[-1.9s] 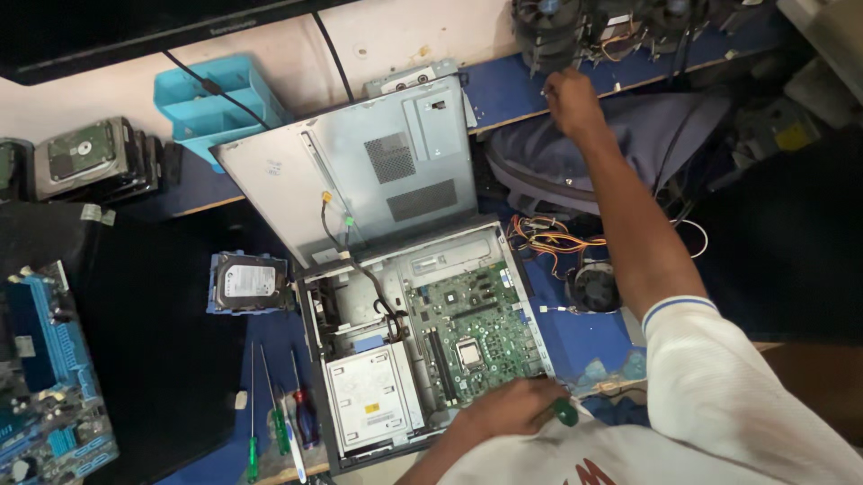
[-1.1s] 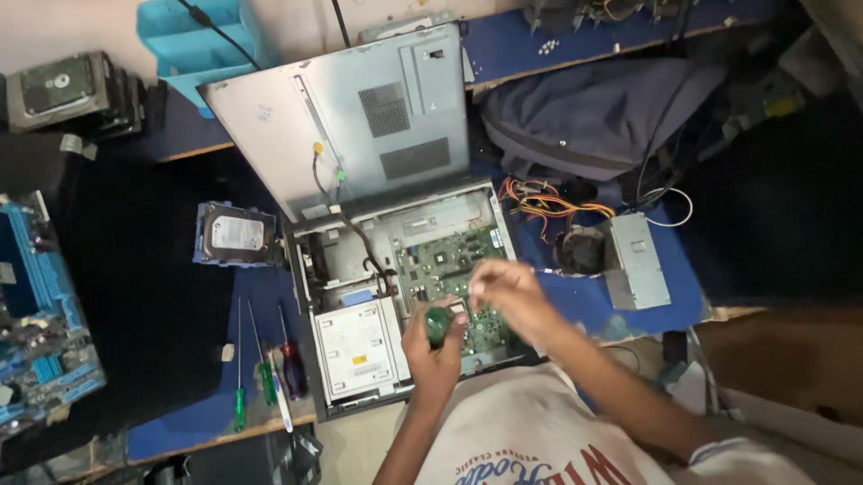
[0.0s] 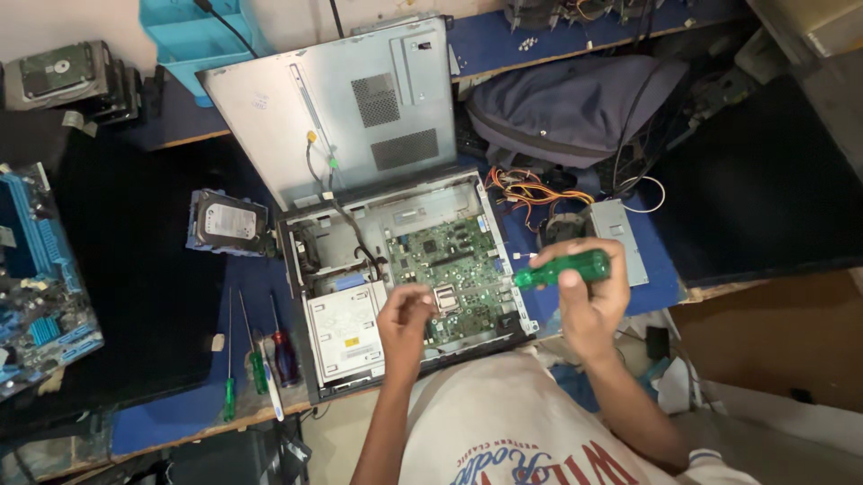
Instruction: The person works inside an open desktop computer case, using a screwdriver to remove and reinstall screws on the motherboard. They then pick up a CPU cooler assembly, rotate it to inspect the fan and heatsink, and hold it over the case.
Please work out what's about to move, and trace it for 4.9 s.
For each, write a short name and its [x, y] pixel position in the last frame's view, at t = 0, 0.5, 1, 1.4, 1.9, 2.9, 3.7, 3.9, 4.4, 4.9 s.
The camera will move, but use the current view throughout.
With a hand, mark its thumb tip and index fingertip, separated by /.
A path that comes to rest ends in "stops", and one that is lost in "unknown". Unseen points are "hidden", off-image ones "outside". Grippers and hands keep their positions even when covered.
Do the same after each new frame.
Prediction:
large green-handled screwdriver: [526, 279] [529, 286] [527, 285] [525, 282] [507, 255] [457, 247] [438, 248] [422, 248] [421, 247] [416, 257]
small silver screw: hidden [426, 292] [428, 287] [427, 284] [416, 268] hidden hidden hidden hidden hidden
left hand: [429, 301]/[428, 294] [418, 293]/[419, 284] [423, 286]/[424, 278] [423, 287]/[425, 278] [403, 290]/[397, 273] [390, 322]/[377, 300] [402, 312]/[393, 290] [421, 274]/[414, 249] [429, 250]/[424, 230] [424, 256]/[417, 238]
right hand: [565, 272]/[575, 251] [578, 274]/[584, 260] [589, 276]/[604, 263] [568, 276]/[592, 263] [543, 250]/[563, 236] [451, 253]/[455, 235] [434, 258]/[435, 241] [427, 260]/[427, 241] [427, 254]/[413, 227] [414, 252]/[420, 238]

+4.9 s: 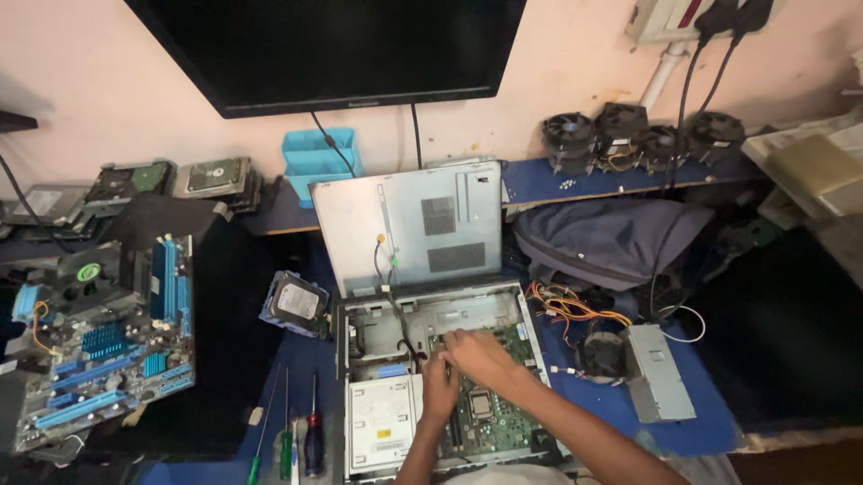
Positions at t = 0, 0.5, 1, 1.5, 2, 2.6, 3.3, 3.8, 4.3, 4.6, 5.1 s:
right hand: [445, 356]/[452, 343] [462, 359]/[452, 346] [460, 361]/[450, 351] [460, 362]/[450, 352] [463, 360]/[455, 347] [452, 358]/[457, 346] [449, 364]/[458, 346] [442, 361]/[455, 349] [447, 366]/[459, 349] [465, 372]/[452, 357] [465, 371]/[452, 357]

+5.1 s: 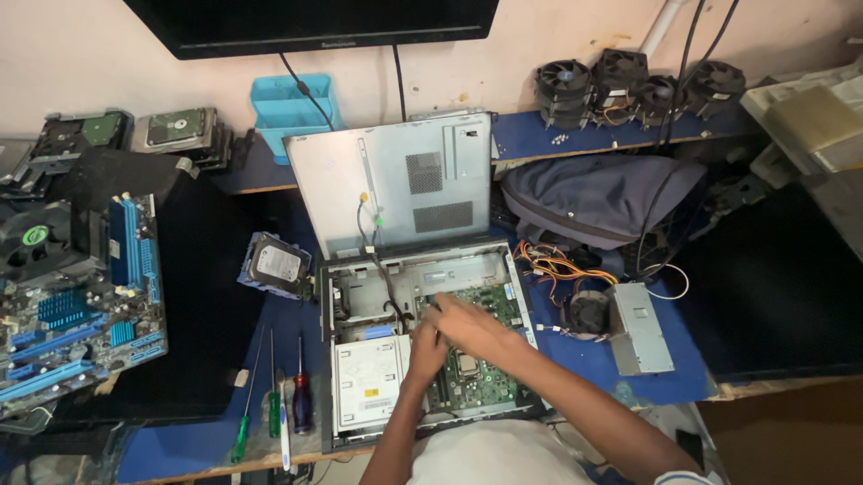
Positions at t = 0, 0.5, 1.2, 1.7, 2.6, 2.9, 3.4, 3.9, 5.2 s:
large green-handled screwdriver: [436, 310] [437, 310] [433, 312] [431, 323] [418, 390] [416, 393] [414, 385] [412, 371] [492, 349]
left hand: [446, 326]/[443, 311] [446, 326]/[446, 311] [447, 325]/[449, 315] [446, 329]/[445, 321] [420, 367]/[427, 375] [422, 375]/[426, 382] [425, 374]/[429, 379] [431, 362]/[431, 364] [395, 344]/[386, 331]
right hand: [448, 330]/[436, 317] [451, 332]/[434, 315] [446, 331]/[433, 320] [433, 329]/[440, 314] [544, 221]/[540, 221] [564, 146]/[566, 135] [552, 133]/[548, 126] [516, 201]/[512, 207] [520, 365]/[516, 356]

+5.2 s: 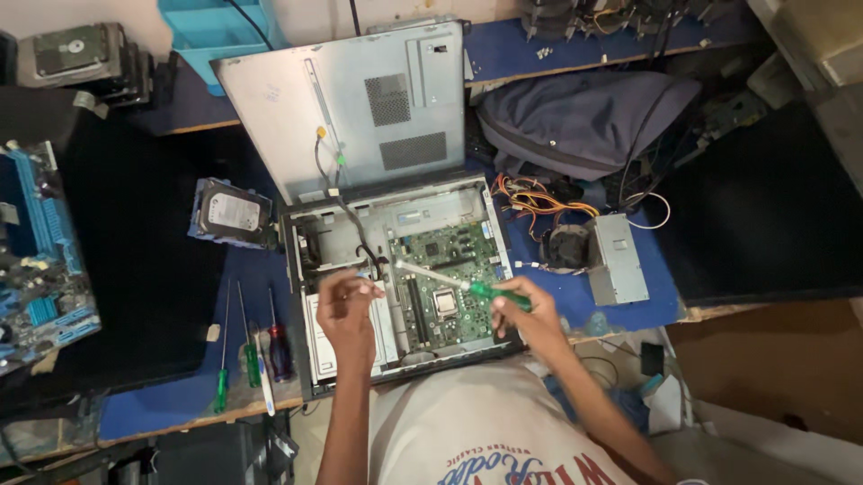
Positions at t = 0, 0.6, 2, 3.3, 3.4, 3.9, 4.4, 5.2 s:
large green-handled screwdriver: [469, 287] [497, 277] [489, 278] [438, 212] [436, 213] [431, 213] [421, 216] [403, 225]
small silver screw: [376, 287] [396, 274] [398, 285] hidden hidden hidden hidden hidden
left hand: [367, 289]/[356, 277] [392, 279]/[386, 263] [395, 290]/[393, 283] [387, 332]/[371, 313] [387, 332]/[371, 313] [387, 333]/[370, 314] [393, 313]/[383, 296] [418, 218]/[412, 209]
right hand: [497, 301]/[493, 292] [545, 274]/[559, 257] [528, 271]/[542, 256] [436, 219]/[439, 202] [432, 220]/[437, 202] [428, 219]/[431, 205] [421, 225]/[420, 205] [409, 235]/[398, 214]

